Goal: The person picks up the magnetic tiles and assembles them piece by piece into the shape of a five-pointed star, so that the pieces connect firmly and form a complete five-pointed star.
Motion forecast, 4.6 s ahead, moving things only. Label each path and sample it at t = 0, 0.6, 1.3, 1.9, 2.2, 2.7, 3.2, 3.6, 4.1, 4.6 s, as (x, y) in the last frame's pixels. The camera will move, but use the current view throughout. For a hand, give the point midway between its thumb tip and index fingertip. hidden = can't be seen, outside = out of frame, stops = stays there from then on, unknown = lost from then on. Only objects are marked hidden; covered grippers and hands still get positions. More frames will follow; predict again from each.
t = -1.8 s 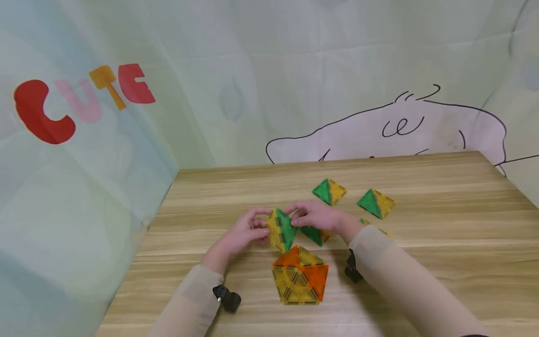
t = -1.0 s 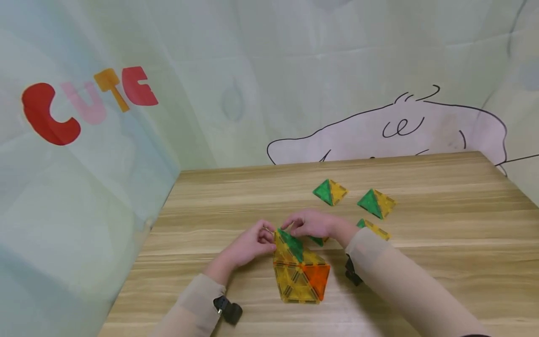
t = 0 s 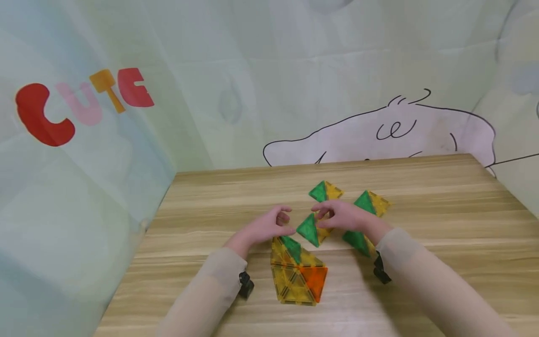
green and yellow tile pyramid: (314, 229) (315, 228) (315, 228) (318, 217) (317, 219) (321, 232) (317, 243) (314, 248) (313, 252) (303, 242)
left hand: (284, 219) (295, 225) (297, 225) (302, 214) (300, 210) (308, 217) (305, 227) (305, 232) (311, 236) (302, 223)
right hand: (304, 217) (316, 224) (314, 224) (318, 209) (317, 209) (319, 217) (316, 230) (312, 237) (316, 236) (318, 223)

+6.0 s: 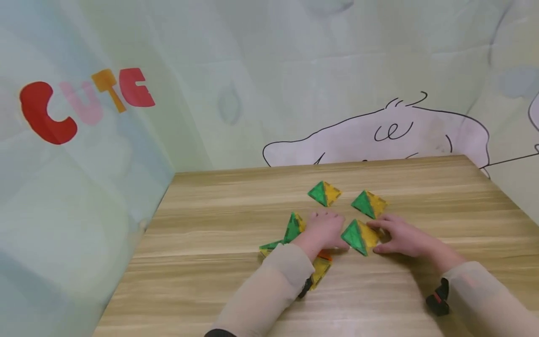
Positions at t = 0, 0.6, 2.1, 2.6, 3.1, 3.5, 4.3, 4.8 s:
green and yellow tile pyramid: (360, 237) (361, 236) (331, 242) (329, 244) (329, 248) (332, 244) stops
green and yellow tile pyramid: (369, 204) (369, 204) (369, 204) (369, 204) (369, 204) (369, 204) (374, 218) (369, 229)
left hand: (335, 232) (338, 233) (321, 223) (323, 229) (324, 231) (333, 224) (343, 217) (348, 225)
right hand: (357, 235) (353, 234) (324, 239) (323, 238) (333, 235) (346, 226) (365, 217) (363, 228)

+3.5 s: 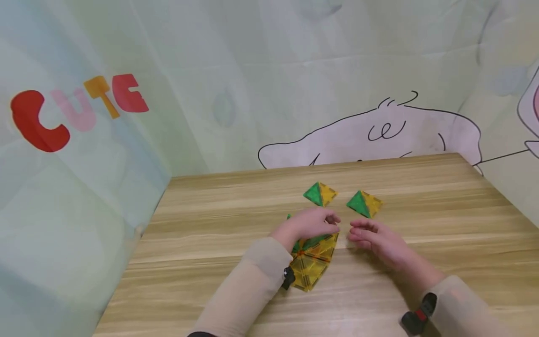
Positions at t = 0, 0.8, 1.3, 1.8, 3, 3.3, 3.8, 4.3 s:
green and yellow tile pyramid: (364, 204) (369, 217) (364, 228) (364, 230) (354, 223) (348, 228) (340, 237) (332, 249)
left hand: (329, 224) (338, 217) (343, 225) (345, 230) (334, 214) (330, 214) (328, 217) (328, 227)
right hand: (341, 226) (361, 217) (359, 228) (359, 230) (347, 215) (340, 218) (339, 226) (329, 230)

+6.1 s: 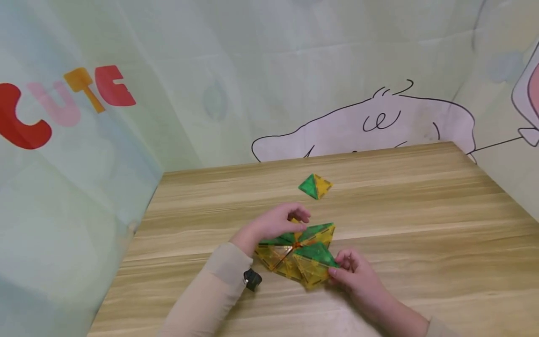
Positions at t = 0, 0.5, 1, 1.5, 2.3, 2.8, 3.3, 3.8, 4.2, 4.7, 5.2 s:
orange and yellow pentagonal tile base: (291, 264) (289, 263) (294, 260) (296, 256) (305, 249) (308, 248) (312, 249) (312, 248) (314, 250) (316, 255) (316, 255)
green and yellow tile pyramid: (274, 249) (273, 248) (272, 247) (273, 247) (281, 252) (290, 260) (302, 266) (302, 266) (307, 271) (313, 276) (313, 276)
green and yellow tile pyramid: (296, 227) (295, 226) (290, 222) (284, 220) (276, 227) (273, 250) (275, 257) (275, 255) (278, 261) (281, 271) (281, 271)
green and yellow tile pyramid: (318, 234) (317, 234) (315, 229) (309, 222) (297, 213) (286, 215) (289, 230) (282, 225) (283, 233) (280, 243) (280, 243)
green and yellow tile pyramid: (315, 263) (315, 266) (317, 259) (318, 248) (319, 231) (312, 223) (308, 223) (310, 222) (309, 224) (304, 227) (304, 227)
green and yellow tile pyramid: (315, 186) (315, 186) (315, 186) (315, 186) (315, 186) (315, 186) (315, 186) (313, 187) (313, 188) (314, 192) (297, 198)
left hand: (299, 221) (296, 220) (291, 218) (286, 218) (278, 224) (276, 231) (279, 230) (280, 194) (280, 209) (272, 196) (274, 198)
right hand: (320, 266) (319, 274) (319, 264) (322, 248) (320, 220) (310, 208) (306, 206) (313, 191) (313, 194) (309, 194) (298, 198)

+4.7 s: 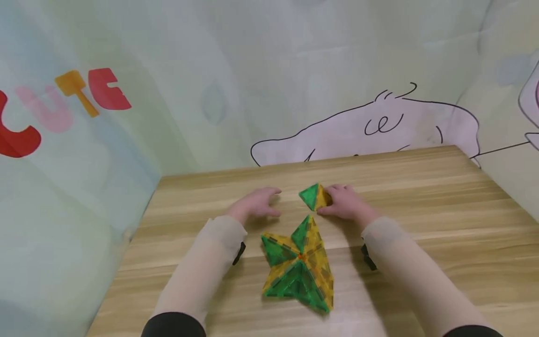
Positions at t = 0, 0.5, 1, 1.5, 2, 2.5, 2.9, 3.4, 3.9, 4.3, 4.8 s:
green and yellow tile pyramid: (307, 235) (307, 235) (307, 235) (307, 235) (307, 235) (307, 235) (307, 235) (307, 235) (307, 235) (307, 235) (318, 240)
green and yellow tile pyramid: (315, 198) (298, 205) (292, 207) (297, 190) (311, 209) (322, 228) (329, 237) (329, 246) (330, 249) (332, 252) (331, 255)
left hand: (272, 201) (274, 204) (275, 206) (281, 190) (297, 198) (309, 213) (317, 221) (321, 230) (321, 238) (321, 241) (320, 244)
right hand: (310, 199) (299, 203) (291, 204) (297, 185) (310, 199) (321, 212) (325, 223) (325, 234) (328, 241) (330, 243) (329, 247)

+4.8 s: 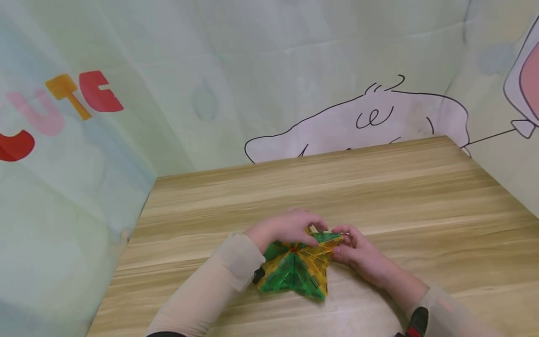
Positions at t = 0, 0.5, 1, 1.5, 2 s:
green and yellow tile pyramid: (311, 276) (311, 276) (316, 272) (319, 268) (318, 268)
green and yellow tile pyramid: (307, 231) (300, 231) (293, 226) (290, 225) (289, 227)
left hand: (313, 237) (303, 233) (281, 232) (265, 236) (250, 240)
right hand: (322, 240) (323, 238) (325, 230) (323, 226) (326, 223)

